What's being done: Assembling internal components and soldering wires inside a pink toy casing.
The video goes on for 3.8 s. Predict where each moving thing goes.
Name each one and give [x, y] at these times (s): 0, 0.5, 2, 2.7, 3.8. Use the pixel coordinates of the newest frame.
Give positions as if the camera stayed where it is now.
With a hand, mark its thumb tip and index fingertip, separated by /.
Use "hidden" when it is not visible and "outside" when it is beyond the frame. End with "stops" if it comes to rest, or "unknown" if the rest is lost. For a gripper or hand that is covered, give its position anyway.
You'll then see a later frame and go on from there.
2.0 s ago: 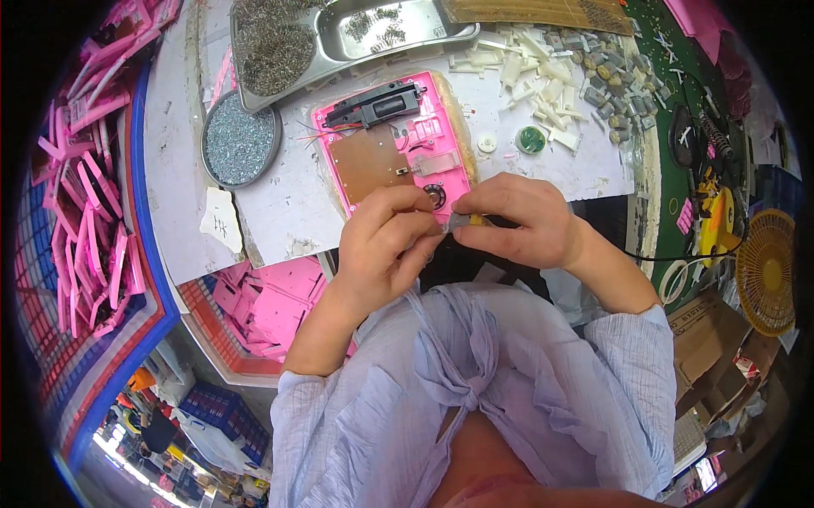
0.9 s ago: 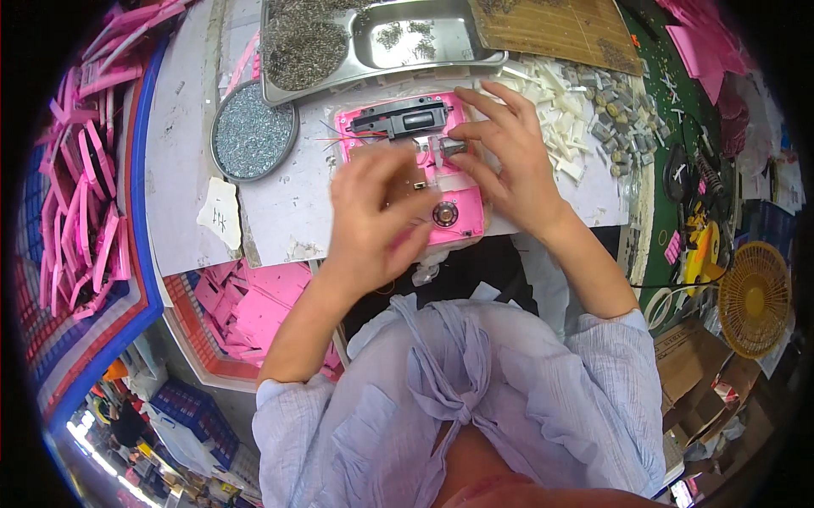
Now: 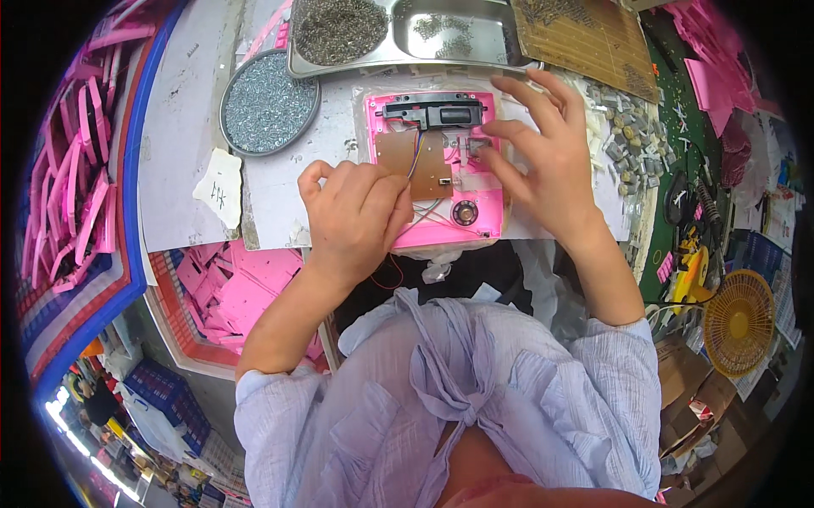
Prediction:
yellow and purple wire pair: [416, 155] [404, 161] [409, 168] [455, 142] [477, 143]
left hand: [405, 190]/[403, 184] [379, 211]/[377, 176] [365, 177]/[360, 163] [436, 154]/[446, 136] [469, 154]/[465, 147]
right hand: [487, 154]/[487, 133] [437, 148]/[428, 135] [424, 150]/[423, 140] [468, 165]/[474, 150] [715, 296]/[714, 292]

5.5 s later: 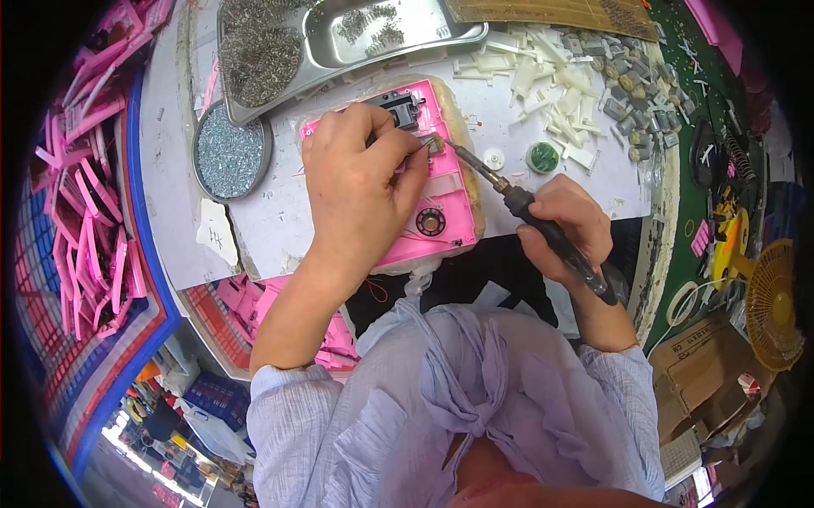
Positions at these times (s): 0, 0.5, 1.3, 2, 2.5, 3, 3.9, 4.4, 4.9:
black soldering iron: [534, 216] [531, 216] [544, 215] [538, 221] [530, 222] [524, 220] [546, 226] [546, 207] [449, 116]
yellow and purple wire pair: [426, 142] [426, 142] [429, 142] [430, 153] [432, 153] [430, 154] [430, 153] [387, 159] [387, 159]
red and blue wire pair: hidden hidden hidden hidden hidden hidden hidden [342, 152] [368, 131]
left hand: [417, 154]/[409, 148] [417, 153]/[409, 147] [415, 154]/[411, 147] [418, 160]/[418, 154] [418, 161]/[417, 155] [418, 161]/[419, 154] [419, 171]/[415, 146] [336, 170]/[325, 165] [352, 138]/[355, 123]
right hand: [516, 227]/[535, 204] [511, 221]/[528, 202] [522, 221]/[542, 202] [518, 230]/[536, 210] [516, 230]/[531, 210] [507, 228]/[522, 210] [526, 235]/[546, 217] [521, 219]/[547, 196] [427, 158]/[435, 103]

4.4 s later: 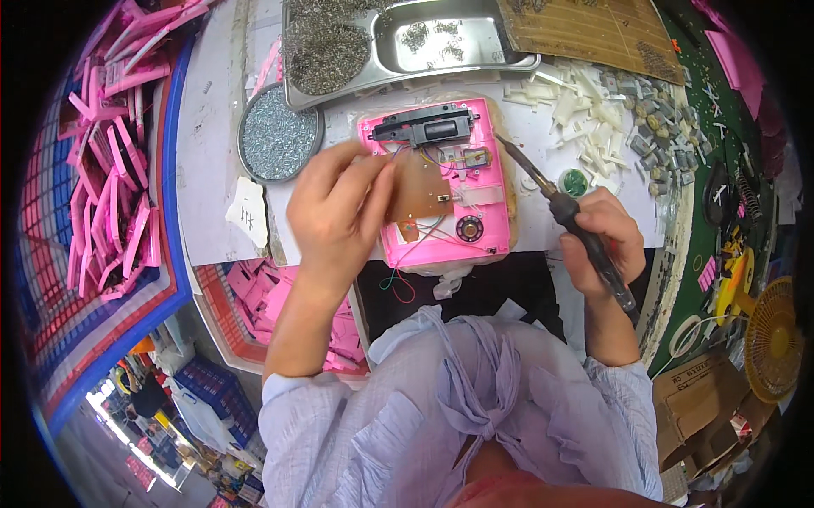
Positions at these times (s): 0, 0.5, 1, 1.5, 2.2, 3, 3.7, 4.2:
black soldering iron: [576, 225] [504, 134] [446, 113] [448, 113] [456, 116] [562, 191] [525, 212] [520, 214]
red and blue wire pair: [397, 151] [426, 136] [419, 138] [423, 141] [428, 146] stops
left hand: [389, 168]/[380, 161] [410, 139]/[414, 127] [416, 148]/[420, 138] [420, 151]/[415, 147] [421, 153]/[419, 146] [426, 159]/[415, 158] stops
right hand: [553, 234]/[579, 215] [478, 168]/[495, 120] [429, 142]/[421, 98] [433, 149]/[428, 98] [443, 147]/[434, 95] [536, 202]/[564, 168] [506, 211]/[511, 193] [504, 216]/[499, 202]

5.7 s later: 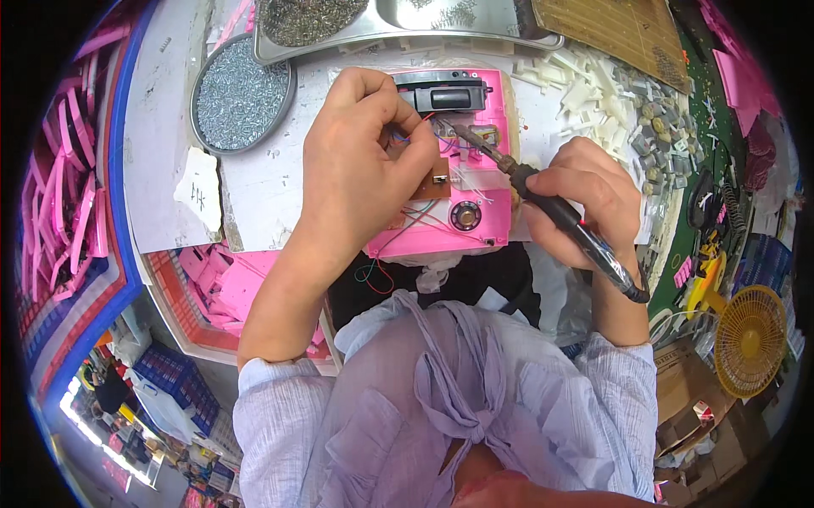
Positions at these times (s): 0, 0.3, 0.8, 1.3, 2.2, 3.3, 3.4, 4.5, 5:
black soldering iron: [544, 197] [535, 187] [538, 185] [539, 187] [552, 201] [517, 146] [511, 147] [563, 251] [581, 256]
gray speaker wire pair: [424, 215] [424, 215] [424, 215] [424, 215] [424, 215] [470, 164] [470, 163] [459, 200] [459, 199]
left hand: [422, 130]/[408, 131] [422, 123]/[409, 126] [420, 122]/[407, 125] [419, 123]/[408, 125] [423, 126]/[407, 128] [456, 176]/[454, 163] [454, 176]/[453, 163] [444, 203]/[452, 189] [444, 203]/[451, 190]
right hand: [530, 198]/[534, 177] [521, 189]/[521, 167] [521, 187]/[524, 165] [523, 191]/[527, 168] [531, 202]/[542, 178] [489, 168]/[500, 116] [484, 168]/[499, 115] [539, 254]/[544, 232] [562, 261]/[569, 237]

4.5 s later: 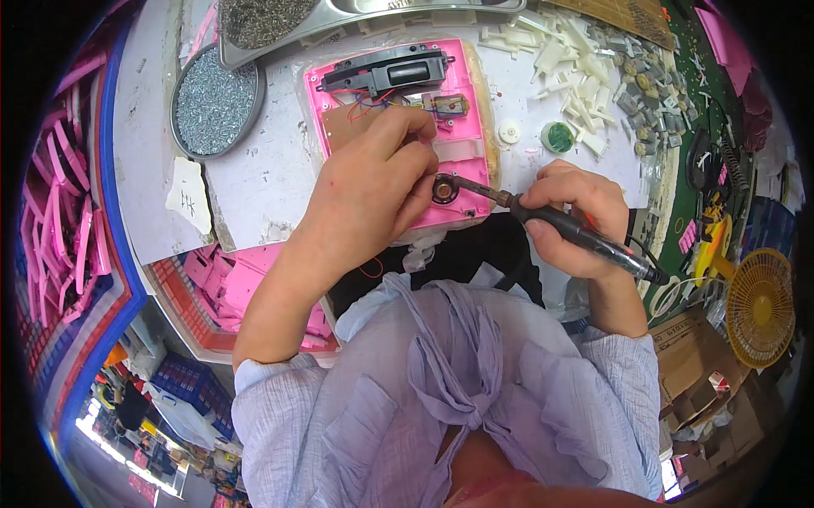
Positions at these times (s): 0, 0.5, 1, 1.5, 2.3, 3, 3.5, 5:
black soldering iron: [549, 217] [573, 229] [599, 224] [582, 218] [617, 236] [748, 244] [746, 205] [753, 210]
white plastic motor bracket: [591, 142] [591, 142] [591, 142] [591, 142] [591, 142] [591, 142] [591, 142] [454, 103]
gray speaker wire pair: [439, 175] [439, 175] [441, 176] [448, 178] [441, 183] [430, 189] [421, 193] [407, 203]
left hand: [421, 179]/[426, 164] [422, 180]/[426, 165] [426, 181]/[433, 166] [427, 182]/[435, 169] [418, 185]/[436, 168] [408, 176]/[414, 166] [398, 190]/[415, 169] [420, 136]/[432, 107]
right hand: [525, 223]/[526, 198] [549, 228]/[553, 201] [551, 234]/[553, 204] [540, 231]/[539, 204] [587, 232]/[593, 199] [743, 221]/[744, 222] [745, 200]/[743, 199] [476, 104]/[492, 105]

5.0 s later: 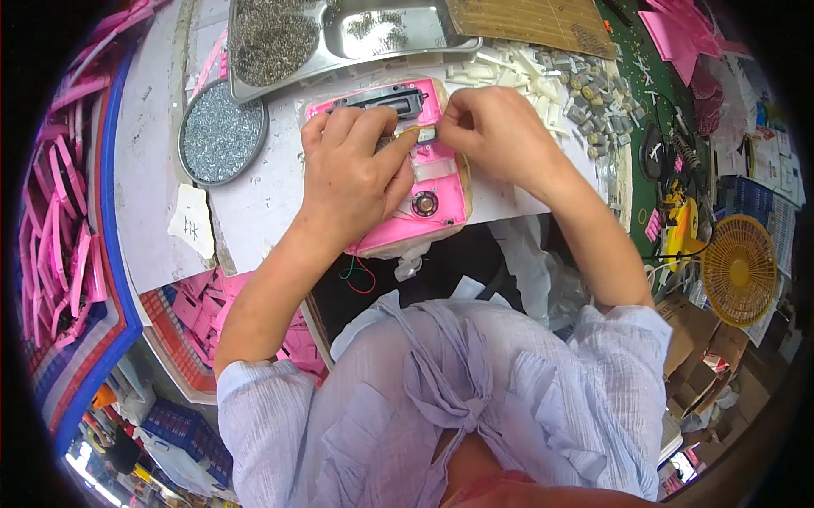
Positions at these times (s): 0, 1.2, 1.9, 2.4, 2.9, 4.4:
pink casing cover: hidden [667, 34] [703, 59] [416, 145] [388, 161] [389, 169]
left hand: [402, 162]/[411, 136] [411, 140]/[418, 124] [414, 111]/[430, 85] [377, 175]/[340, 115] [352, 204]/[321, 147] [221, 150]/[219, 150]
right hand: [446, 131]/[459, 132] [650, 34]/[662, 41] [700, 99]/[705, 93] [481, 195]/[489, 140] [446, 199]/[434, 142] [290, 126]/[303, 116]

